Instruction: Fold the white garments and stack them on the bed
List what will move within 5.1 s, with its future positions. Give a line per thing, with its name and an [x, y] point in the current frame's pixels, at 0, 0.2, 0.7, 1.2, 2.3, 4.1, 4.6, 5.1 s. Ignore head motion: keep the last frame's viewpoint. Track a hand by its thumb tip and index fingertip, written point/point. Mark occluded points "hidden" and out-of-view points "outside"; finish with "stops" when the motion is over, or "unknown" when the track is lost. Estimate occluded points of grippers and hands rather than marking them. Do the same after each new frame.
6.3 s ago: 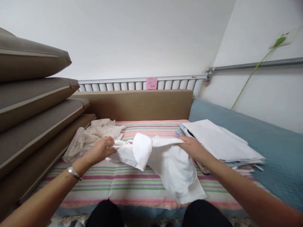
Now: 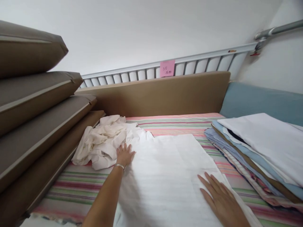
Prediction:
white collared blouse with ties: [170, 177] [170, 180] [168, 190] [164, 191] [171, 193] [166, 167] [165, 170] [171, 179]
left hand: [134, 151]/[130, 144] [123, 165]/[121, 156] [116, 224]/[110, 225] [108, 224]/[106, 217] outside [113, 185]/[109, 176] [116, 178]/[114, 179] [139, 184]/[136, 170]
right hand: [202, 192]/[198, 176] [202, 191]/[199, 176] [209, 198]/[203, 182] outside/[227, 207] outside/[244, 219] [228, 183]/[226, 175] [215, 173]/[218, 174] [203, 184]/[199, 170]

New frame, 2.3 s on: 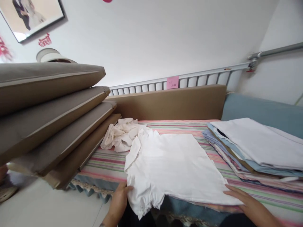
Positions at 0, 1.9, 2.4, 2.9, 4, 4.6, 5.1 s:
white collared blouse with ties: [170, 167] [169, 153] [168, 155] [171, 159] [174, 162] [172, 165] [175, 165]
left hand: [127, 192]/[133, 188] [131, 160]/[128, 156] [132, 158]/[131, 159] [149, 161]/[147, 153] [146, 132]/[145, 132] [139, 157]/[143, 156] [136, 156]/[141, 153]
right hand: [234, 199]/[226, 192] [216, 167]/[216, 164] [205, 159]/[208, 160] [194, 162]/[193, 155] [192, 139]/[190, 139] [207, 156]/[204, 158] [203, 153]/[200, 153]

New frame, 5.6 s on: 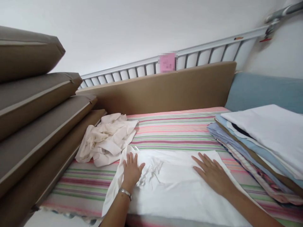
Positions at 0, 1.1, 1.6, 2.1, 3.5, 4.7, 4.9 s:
white collared blouse with ties: [173, 186] [177, 184] [143, 178] [130, 186] [142, 182] [175, 192] [175, 192]
left hand: [143, 163]/[137, 154] [172, 172]/[165, 158] [173, 186]/[169, 169] unknown
right hand: [196, 169]/[194, 157] [223, 163]/[220, 174] [147, 143]/[147, 141] [118, 167]/[121, 156] [154, 156]/[156, 158] [229, 185]/[219, 179] [200, 189]/[194, 171]

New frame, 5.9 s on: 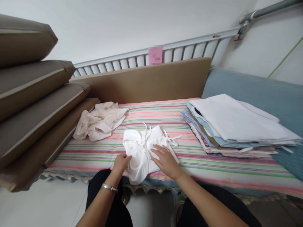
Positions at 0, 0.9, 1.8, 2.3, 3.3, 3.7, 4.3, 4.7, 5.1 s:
left hand: [133, 156]/[129, 160] [132, 152]/[130, 151] [128, 141]/[125, 138] [131, 138]/[132, 134] [130, 138]/[129, 136] [125, 147]/[123, 144] [136, 165]/[137, 167] [136, 159]/[137, 159] [136, 152]/[139, 152]
right hand: [152, 160]/[149, 151] [151, 149]/[149, 144] [157, 151]/[154, 147] [157, 149]/[154, 146] [159, 128]/[161, 130] [159, 141]/[159, 135] [145, 175]/[145, 177] [140, 171]/[142, 175] [145, 163]/[146, 167]

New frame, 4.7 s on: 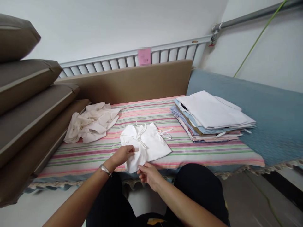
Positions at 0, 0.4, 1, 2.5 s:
left hand: [133, 153]/[134, 154] [133, 147]/[135, 146] [134, 144]/[137, 144] [128, 160]/[131, 158]
right hand: [138, 164]/[140, 167] [142, 156]/[143, 160] [130, 158]/[129, 163] [141, 183]/[140, 183]

